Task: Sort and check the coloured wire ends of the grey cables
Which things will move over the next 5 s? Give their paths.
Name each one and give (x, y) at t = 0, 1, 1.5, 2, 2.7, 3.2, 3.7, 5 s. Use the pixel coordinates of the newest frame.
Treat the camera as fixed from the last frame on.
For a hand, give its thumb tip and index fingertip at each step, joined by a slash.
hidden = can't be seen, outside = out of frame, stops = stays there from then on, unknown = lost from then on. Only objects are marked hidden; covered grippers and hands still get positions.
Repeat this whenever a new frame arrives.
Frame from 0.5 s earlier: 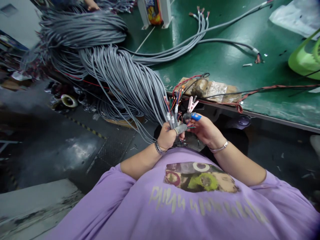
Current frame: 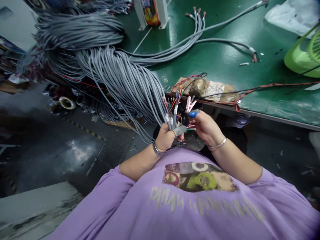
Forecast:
bunch of grey cables with coloured wire ends: (171, 120) (171, 112) (171, 119) (175, 120) (169, 120) (166, 120) (167, 115) (168, 116)
left hand: (188, 127)/(182, 134) (191, 117)/(183, 124) (188, 126)/(182, 133) (191, 129)/(185, 137) (185, 125)/(184, 130) (183, 122)/(182, 129) (185, 119)/(182, 128) (187, 119)/(185, 127)
right hand: (189, 114)/(196, 117) (198, 92)/(185, 103) (197, 117)/(190, 124) (187, 120)/(188, 124) (184, 120)/(188, 124) (185, 123)/(189, 125) (205, 96)/(191, 110) (194, 94)/(187, 104)

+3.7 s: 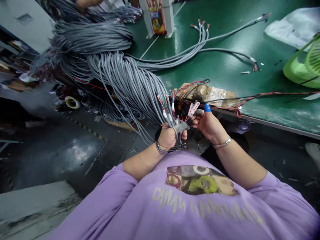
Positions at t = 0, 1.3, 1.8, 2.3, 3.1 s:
left hand: (188, 122)/(184, 130) (190, 122)/(187, 129) (191, 117)/(187, 127) stops
right hand: (207, 101)/(193, 114) (197, 99)/(190, 108) (200, 96)/(186, 110) (200, 97)/(188, 109) (199, 97)/(187, 108)

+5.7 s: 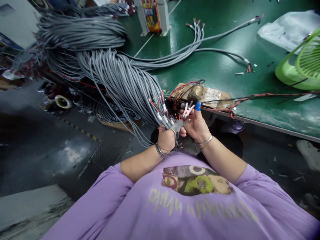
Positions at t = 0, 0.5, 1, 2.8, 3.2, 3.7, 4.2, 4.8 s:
bunch of grey cables with coloured wire ends: (166, 120) (163, 123) (173, 130) (169, 116) (170, 117) (166, 120) (168, 119) (164, 118)
left hand: (184, 119)/(182, 129) (179, 123)/(180, 131) (188, 138)/(183, 140) (189, 121)/(187, 127) (189, 122)/(186, 128) (186, 123)/(185, 131) (187, 120)/(185, 128) (184, 117)/(182, 125)
right hand: (200, 101)/(182, 110) (203, 106)/(190, 117) (181, 131)/(183, 132) (197, 99)/(181, 113) (197, 97)/(181, 111) (196, 98)/(185, 108) (194, 96)/(184, 108) unknown

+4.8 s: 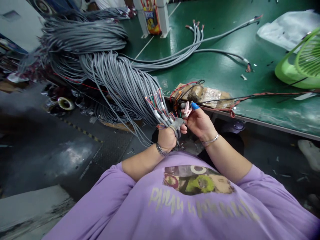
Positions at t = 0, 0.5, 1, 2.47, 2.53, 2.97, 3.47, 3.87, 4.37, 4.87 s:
bunch of grey cables with coloured wire ends: (165, 118) (167, 119) (168, 119) (162, 120) (161, 118) (162, 119) (161, 120) (163, 121) (165, 126) (172, 126)
left hand: (184, 117)/(183, 124) (186, 117)/(184, 125) (187, 119)/(183, 128) (176, 115)/(178, 122) (176, 115)/(178, 122) (179, 118)/(179, 122) (178, 118)/(179, 124) (181, 126)/(181, 130) (183, 134)/(183, 132) (188, 131)/(180, 137)

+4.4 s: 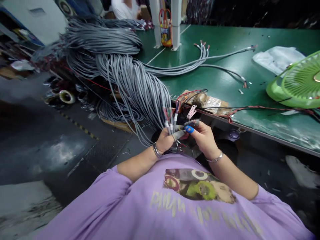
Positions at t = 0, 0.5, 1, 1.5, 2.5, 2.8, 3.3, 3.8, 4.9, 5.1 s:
bunch of grey cables with coloured wire ends: (170, 125) (177, 126) (169, 121) (170, 122) (172, 122) (176, 125) (170, 121) (170, 122) (176, 118) (177, 117)
left hand: (186, 133)/(185, 132) (191, 131)/(183, 137) (184, 124)/(180, 130) (185, 125)/(181, 131) (186, 128)/(181, 132) (188, 133)/(182, 136) (184, 126)/(180, 131) (184, 126)/(180, 131) (188, 126)/(182, 129) (189, 126)/(183, 128)
right hand: (185, 128)/(187, 127) (188, 126)/(191, 127) (185, 128)/(188, 131) (184, 125)/(185, 126) (187, 127)/(185, 125) (184, 125)/(187, 128) (189, 121)/(189, 125) (184, 126)/(187, 128) (196, 108)/(192, 115) (201, 103)/(190, 114)

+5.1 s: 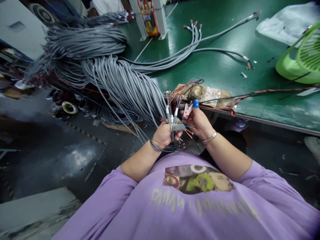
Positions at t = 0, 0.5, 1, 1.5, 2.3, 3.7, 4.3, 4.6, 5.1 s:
right hand: (196, 98)/(186, 111) (198, 96)/(184, 108) (190, 102)/(185, 112) (194, 98)/(180, 113) (194, 98)/(182, 111) (184, 123)/(185, 122) (197, 96)/(186, 110) (195, 96)/(186, 108) (200, 97)/(186, 108)

